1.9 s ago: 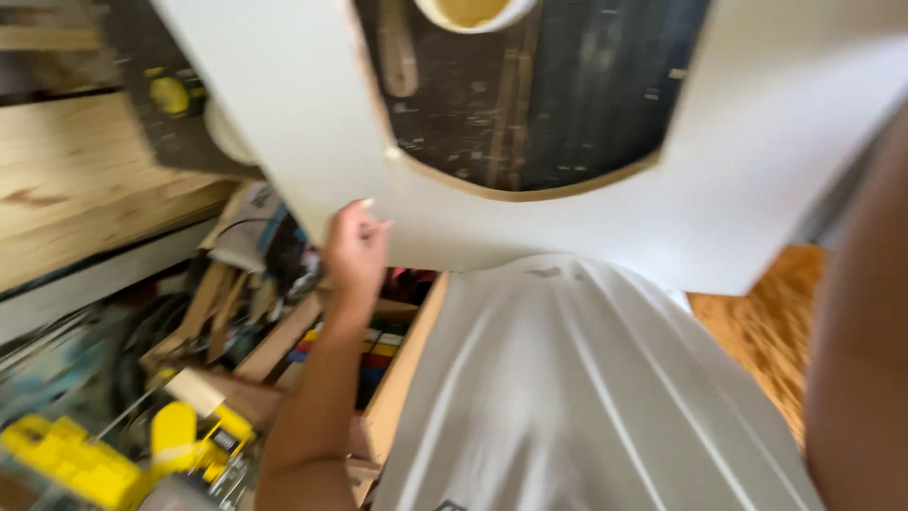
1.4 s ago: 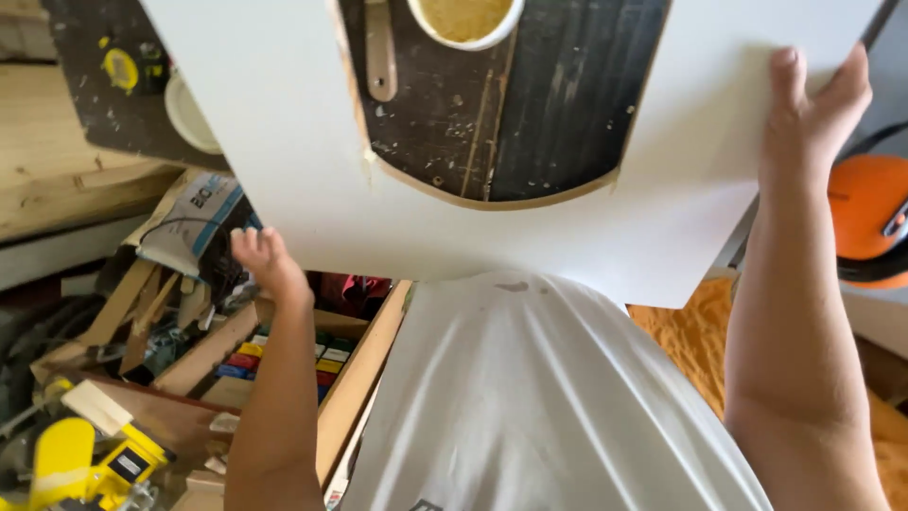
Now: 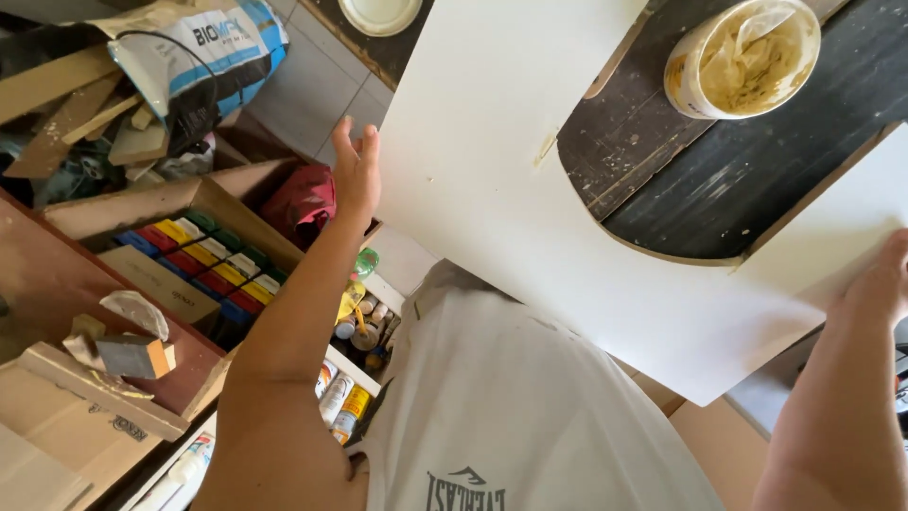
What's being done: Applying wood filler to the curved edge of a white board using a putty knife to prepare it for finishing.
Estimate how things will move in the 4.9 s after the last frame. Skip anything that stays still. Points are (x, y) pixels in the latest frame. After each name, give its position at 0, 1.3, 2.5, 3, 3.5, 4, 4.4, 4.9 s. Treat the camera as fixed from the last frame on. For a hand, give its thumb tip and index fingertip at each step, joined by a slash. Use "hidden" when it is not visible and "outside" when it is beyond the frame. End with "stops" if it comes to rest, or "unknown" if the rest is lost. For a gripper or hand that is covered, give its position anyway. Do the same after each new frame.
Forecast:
white board with U-shaped cutout: (593, 284) (589, 259) stops
left hand: (366, 130)/(348, 121) (504, 154)/(501, 150) (546, 127)/(548, 114) (528, 147)/(544, 108) (522, 168)/(549, 135) (513, 168)/(556, 140) (516, 155)/(542, 125) (585, 111)/(585, 109)
right hand: (906, 227)/(889, 227) (759, 191)/(751, 210) (607, 207)/(620, 208) (596, 213)/(617, 209) (594, 211)/(616, 207) (594, 210)/(617, 208) (596, 210)/(619, 208) (603, 208)/(622, 209)

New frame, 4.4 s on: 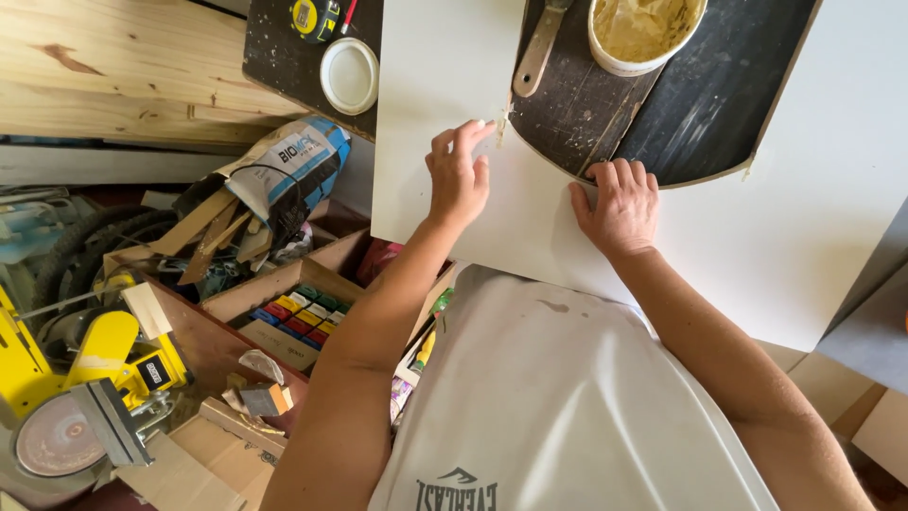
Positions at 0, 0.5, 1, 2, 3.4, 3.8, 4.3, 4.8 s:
putty knife with wooden handle: (549, 24) (549, 24) (551, 17) (472, 169) (467, 194) (467, 153) (479, 169) (456, 207)
left hand: (482, 165)/(490, 133) (523, 108)/(522, 106) (543, 37)/outside (466, 190)/(477, 171) (468, 210)/(484, 191) (469, 177)/(480, 154) (481, 194)/(493, 171) (447, 216)/(475, 181)
right hand: (574, 189)/(594, 181) (578, 186)/(596, 181) (578, 184)/(598, 183) (549, 210)/(592, 181) stops

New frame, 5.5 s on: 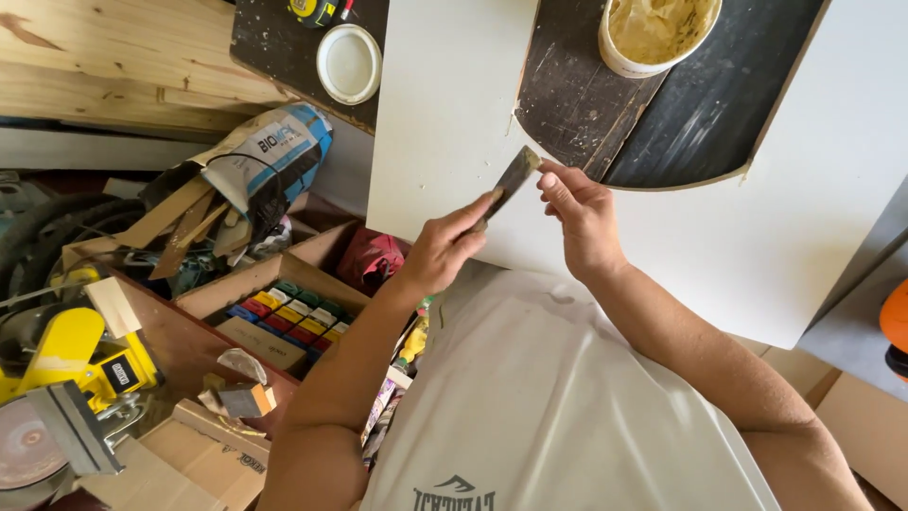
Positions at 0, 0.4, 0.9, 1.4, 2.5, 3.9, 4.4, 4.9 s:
putty knife with wooden handle: (490, 204) (474, 218) (428, 196) stops
left hand: (478, 234)/(492, 192) (470, 238)/(485, 203) (431, 219)/(430, 183) stops
right hand: (544, 180)/(540, 166) (528, 185)/(533, 183) (503, 170)/(514, 142) (500, 162)/(509, 119) (487, 177)/(502, 132) (486, 182)/(499, 131) (485, 179)/(502, 123) (480, 179)/(509, 116)

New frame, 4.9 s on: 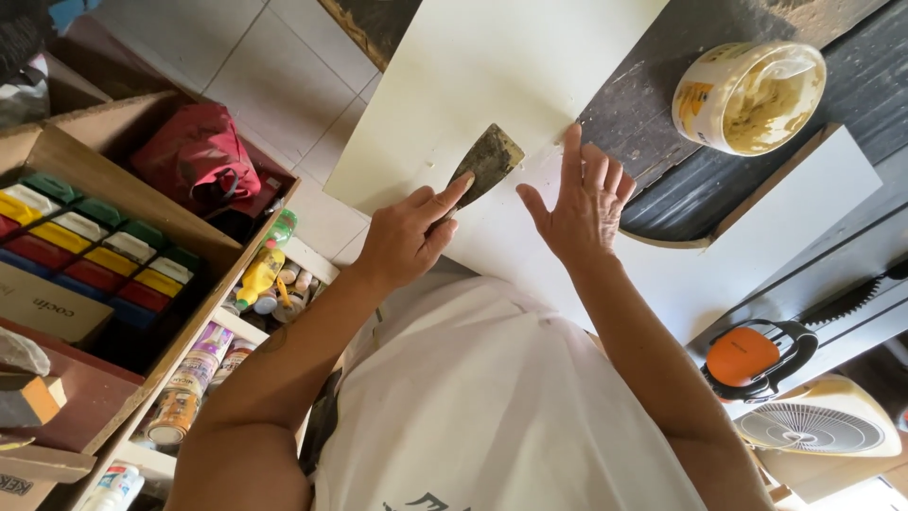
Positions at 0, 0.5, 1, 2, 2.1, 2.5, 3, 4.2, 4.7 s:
putty knife with wooden handle: (458, 190) (461, 188) (462, 184) (460, 185) (460, 184) (462, 186) (505, 183) (539, 189) (533, 185)
left hand: (450, 220)/(471, 177) (452, 219)/(473, 175) (454, 216)/(473, 173) (455, 216)/(474, 170) (454, 216)/(474, 172) (455, 217)/(478, 172) (499, 211)/(524, 159) (548, 220)/(540, 169) (540, 216)/(541, 160)
right hand: (517, 189)/(575, 128) (516, 193)/(568, 130) (524, 199)/(569, 134) (525, 202)/(565, 142) (523, 201)/(562, 143) (529, 197)/(563, 144) (578, 191)/(589, 194) (564, 183)/(576, 187) (581, 181)/(585, 195)

